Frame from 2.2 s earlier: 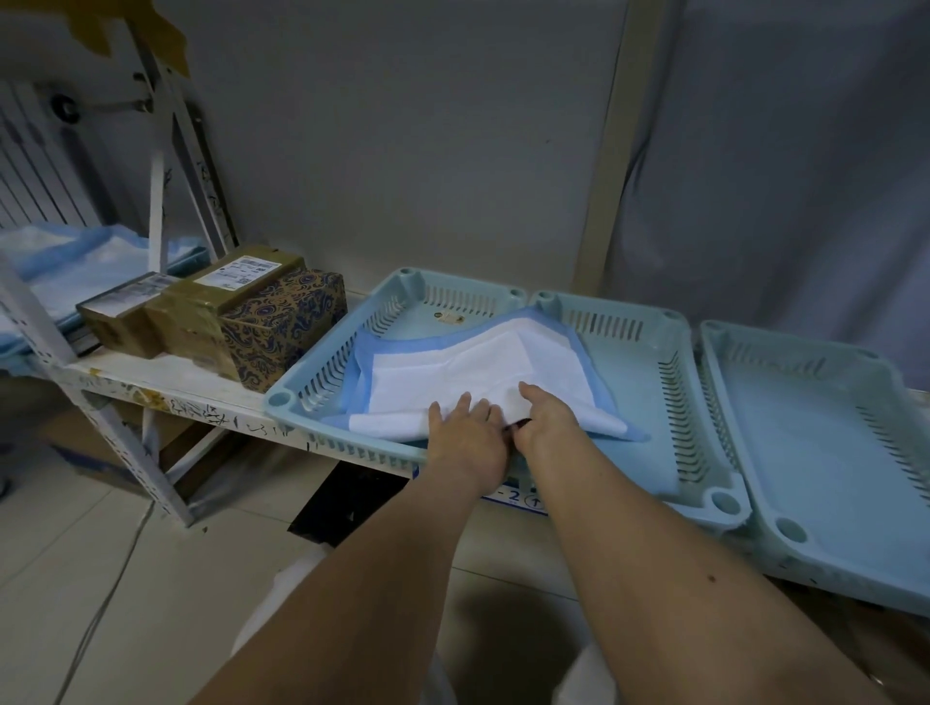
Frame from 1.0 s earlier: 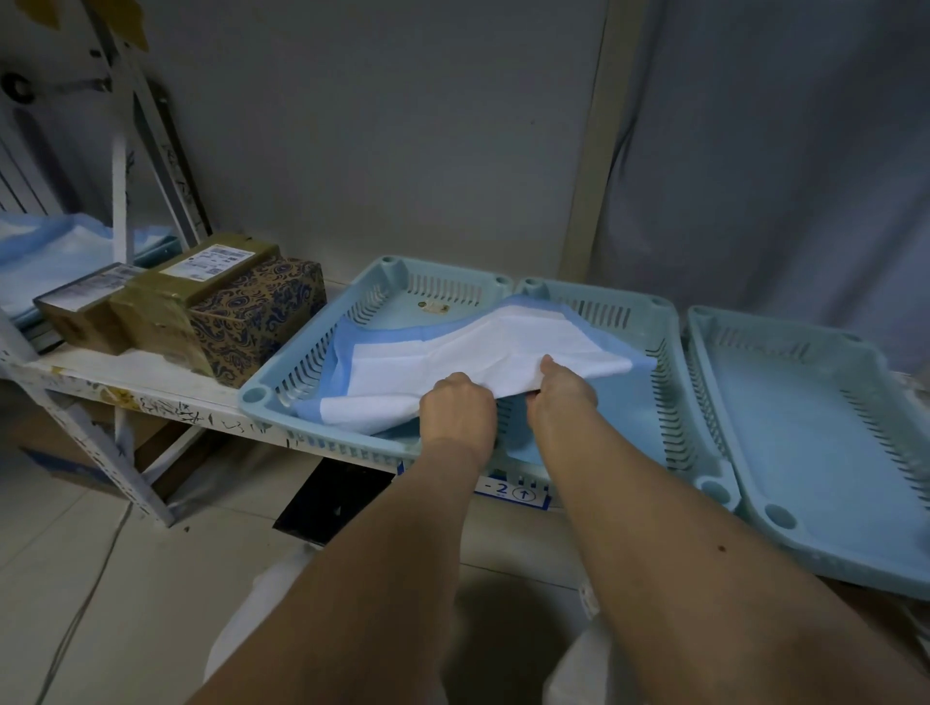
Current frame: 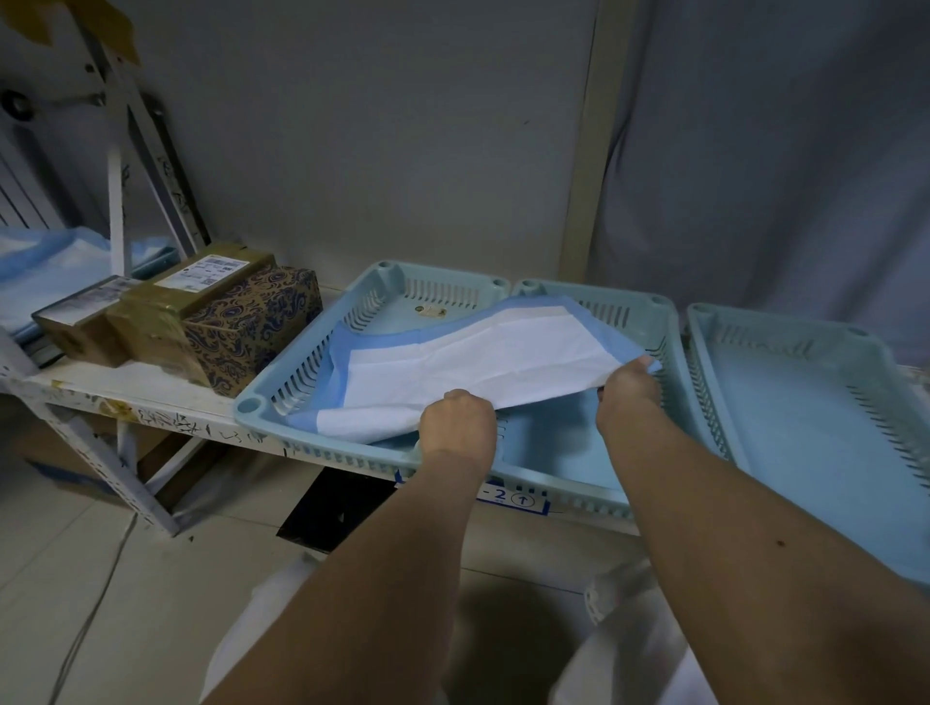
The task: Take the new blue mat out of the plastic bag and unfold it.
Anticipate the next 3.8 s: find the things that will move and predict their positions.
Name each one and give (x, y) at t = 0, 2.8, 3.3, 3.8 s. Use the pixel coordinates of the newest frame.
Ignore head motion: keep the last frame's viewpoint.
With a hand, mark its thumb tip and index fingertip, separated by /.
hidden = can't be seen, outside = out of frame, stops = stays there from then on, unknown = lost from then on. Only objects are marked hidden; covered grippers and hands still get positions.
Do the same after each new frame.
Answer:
right hand: (642, 357)/(620, 371) (376, 363)/(372, 358) (359, 370)/(355, 373) (376, 367)/(347, 367)

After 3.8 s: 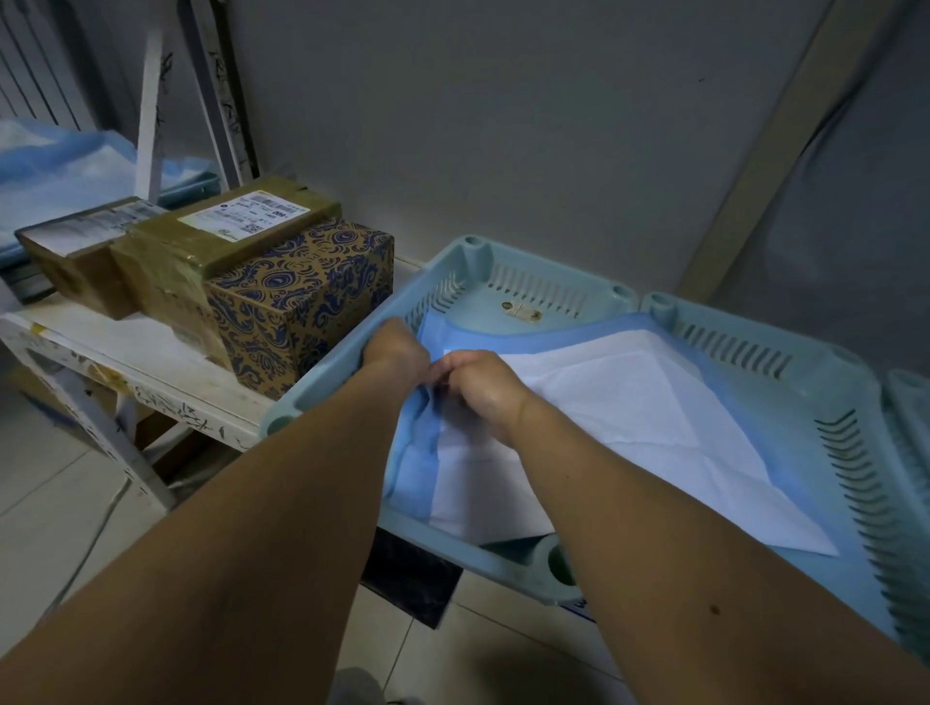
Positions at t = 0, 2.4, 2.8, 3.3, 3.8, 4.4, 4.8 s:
white pad with blue border: (596, 417) (564, 403) (561, 404) (559, 410) (562, 408) (555, 394) (545, 399)
left hand: (430, 358)/(424, 334) (420, 343)/(433, 309) (391, 429)/(393, 431) (382, 404)/(376, 404) (385, 414)/(384, 421) (379, 412)/(373, 384) (502, 421)/(490, 396)
right hand: (461, 389)/(423, 383) (435, 431)/(426, 424) (415, 458)/(417, 424) (420, 505)/(428, 453) (492, 468)/(493, 455) (537, 433)/(534, 411) (561, 418)/(568, 391)

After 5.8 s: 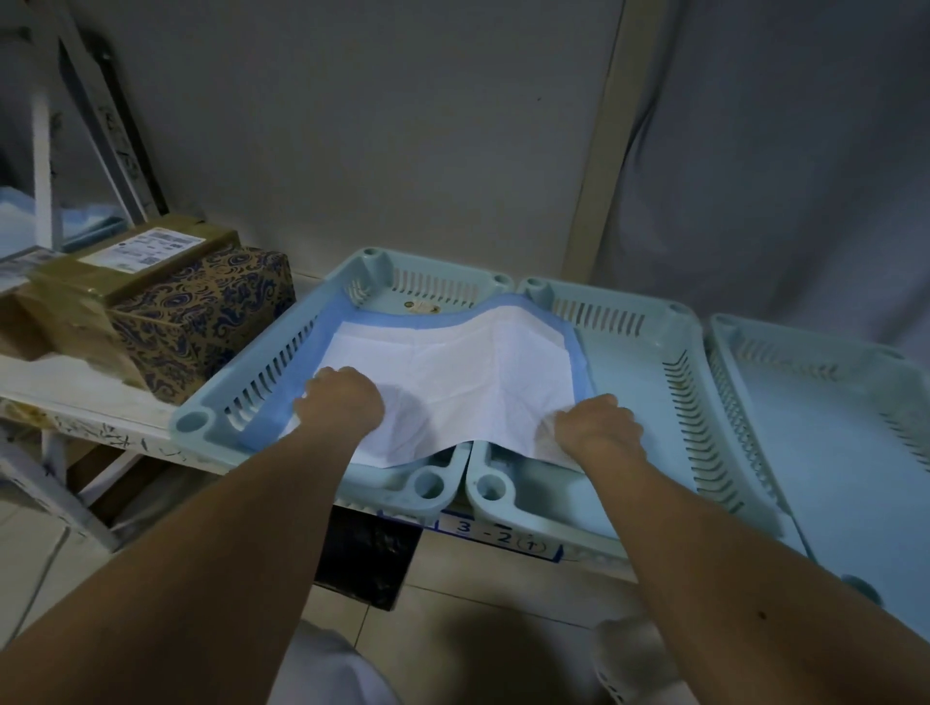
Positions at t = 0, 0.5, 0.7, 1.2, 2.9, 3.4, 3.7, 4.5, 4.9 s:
white pad with blue border: (443, 382) (441, 384) (438, 385) (428, 375) (377, 357) (394, 384) (391, 395) (397, 403) (408, 399)
left hand: (356, 394)/(336, 386) (296, 400)/(280, 401) (297, 396)/(282, 391) (323, 357)/(324, 353) (373, 418)/(354, 424) (402, 375)/(365, 350) (393, 373)/(351, 348) (398, 345)/(376, 321) (403, 312)/(403, 283)
right hand: (565, 422)/(604, 414) (560, 408)/(579, 408) (563, 400)/(575, 398) (557, 347)/(555, 297) (411, 305)/(435, 277) (424, 313)/(451, 296) (415, 323)/(430, 305) (417, 321)/(450, 312) (434, 322)/(448, 310)

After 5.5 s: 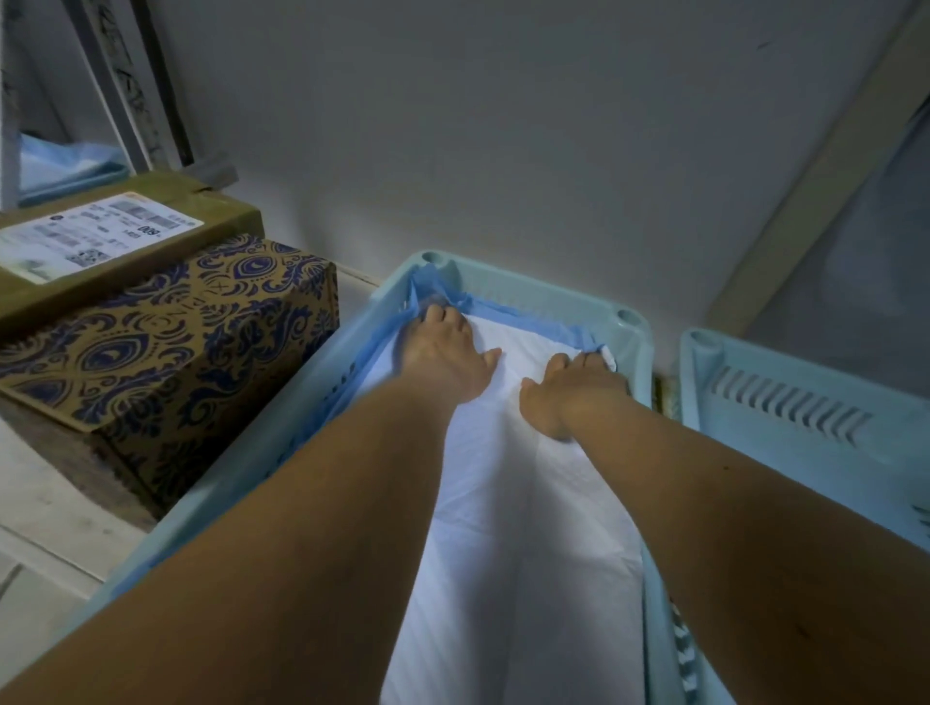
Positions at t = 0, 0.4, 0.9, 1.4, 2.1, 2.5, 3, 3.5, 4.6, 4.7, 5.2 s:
white pad with blue border: (501, 487) (494, 492) (494, 483) (471, 485) (464, 425) (466, 416) (469, 416) (456, 413) (456, 403) stops
left hand: (497, 344)/(451, 310) (489, 344)/(463, 304) (496, 349)/(465, 307) (484, 404)/(467, 357) (457, 606)/(416, 468) (418, 622)/(389, 496) outside/(344, 601) outside (385, 629)/(331, 579) (385, 611)/(349, 560) (419, 635)/(390, 565)
right hand: (533, 376)/(569, 354) (528, 363)/(563, 339) (502, 394)/(569, 377) (496, 417)/(556, 393) (520, 577)/(529, 516) (517, 635)/(540, 614) outside outside outside outside outside

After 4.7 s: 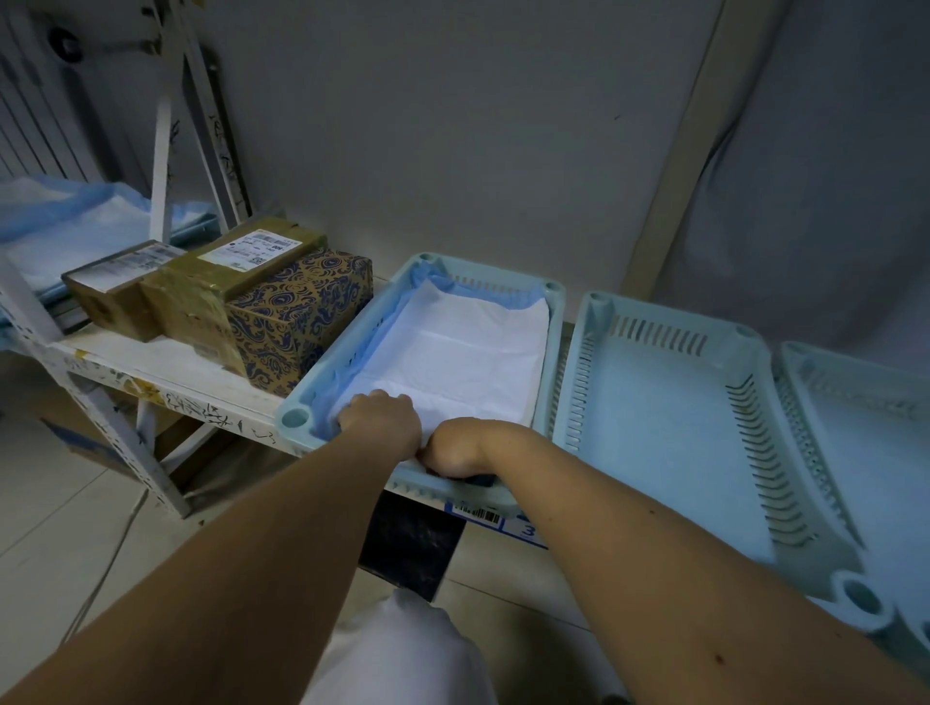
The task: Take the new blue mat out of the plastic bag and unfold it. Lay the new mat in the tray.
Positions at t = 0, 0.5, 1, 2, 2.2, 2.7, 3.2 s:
white pad with blue border: (450, 366) (448, 367) (451, 363) (425, 345) (425, 345) (425, 345) hidden
left hand: (409, 427)/(388, 413) (426, 431)/(410, 414) (422, 425)/(406, 411) (744, 459)/(742, 459) (878, 489)/(842, 487) outside outside
right hand: (427, 454)/(425, 461) (378, 482)/(396, 471) (399, 494)/(411, 469) (759, 491)/(785, 520) outside outside outside

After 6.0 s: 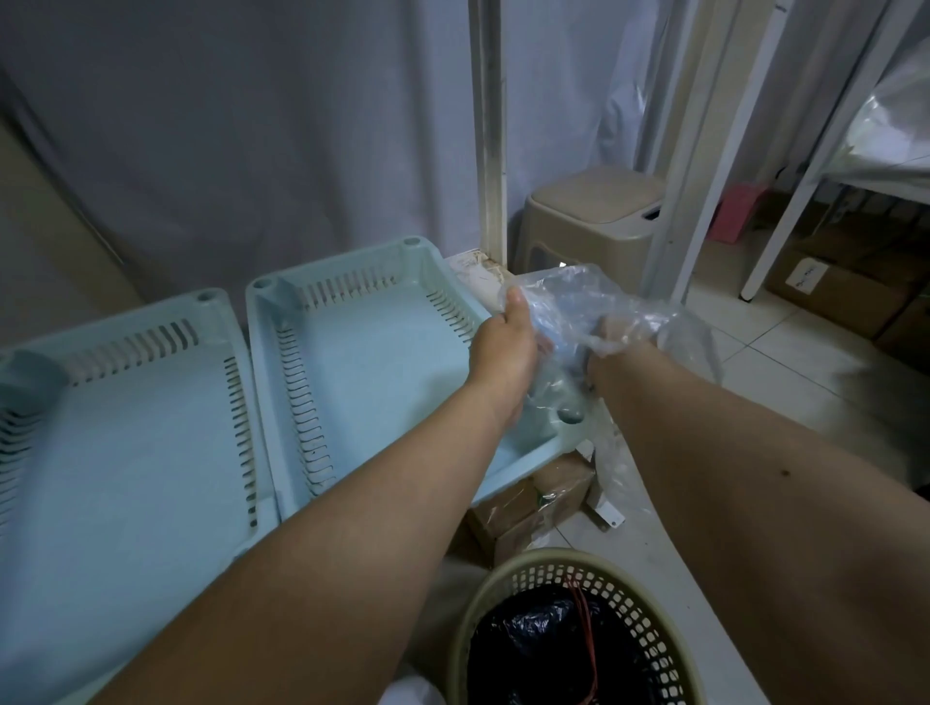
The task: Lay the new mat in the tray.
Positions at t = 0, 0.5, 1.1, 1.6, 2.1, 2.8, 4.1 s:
folded blue mat: hidden hidden (598, 337) (620, 333) (637, 413) (498, 296) (309, 335)
clear plastic bag of mats: hidden (622, 350) (601, 378) (619, 355) (632, 258) (650, 342) (650, 342)

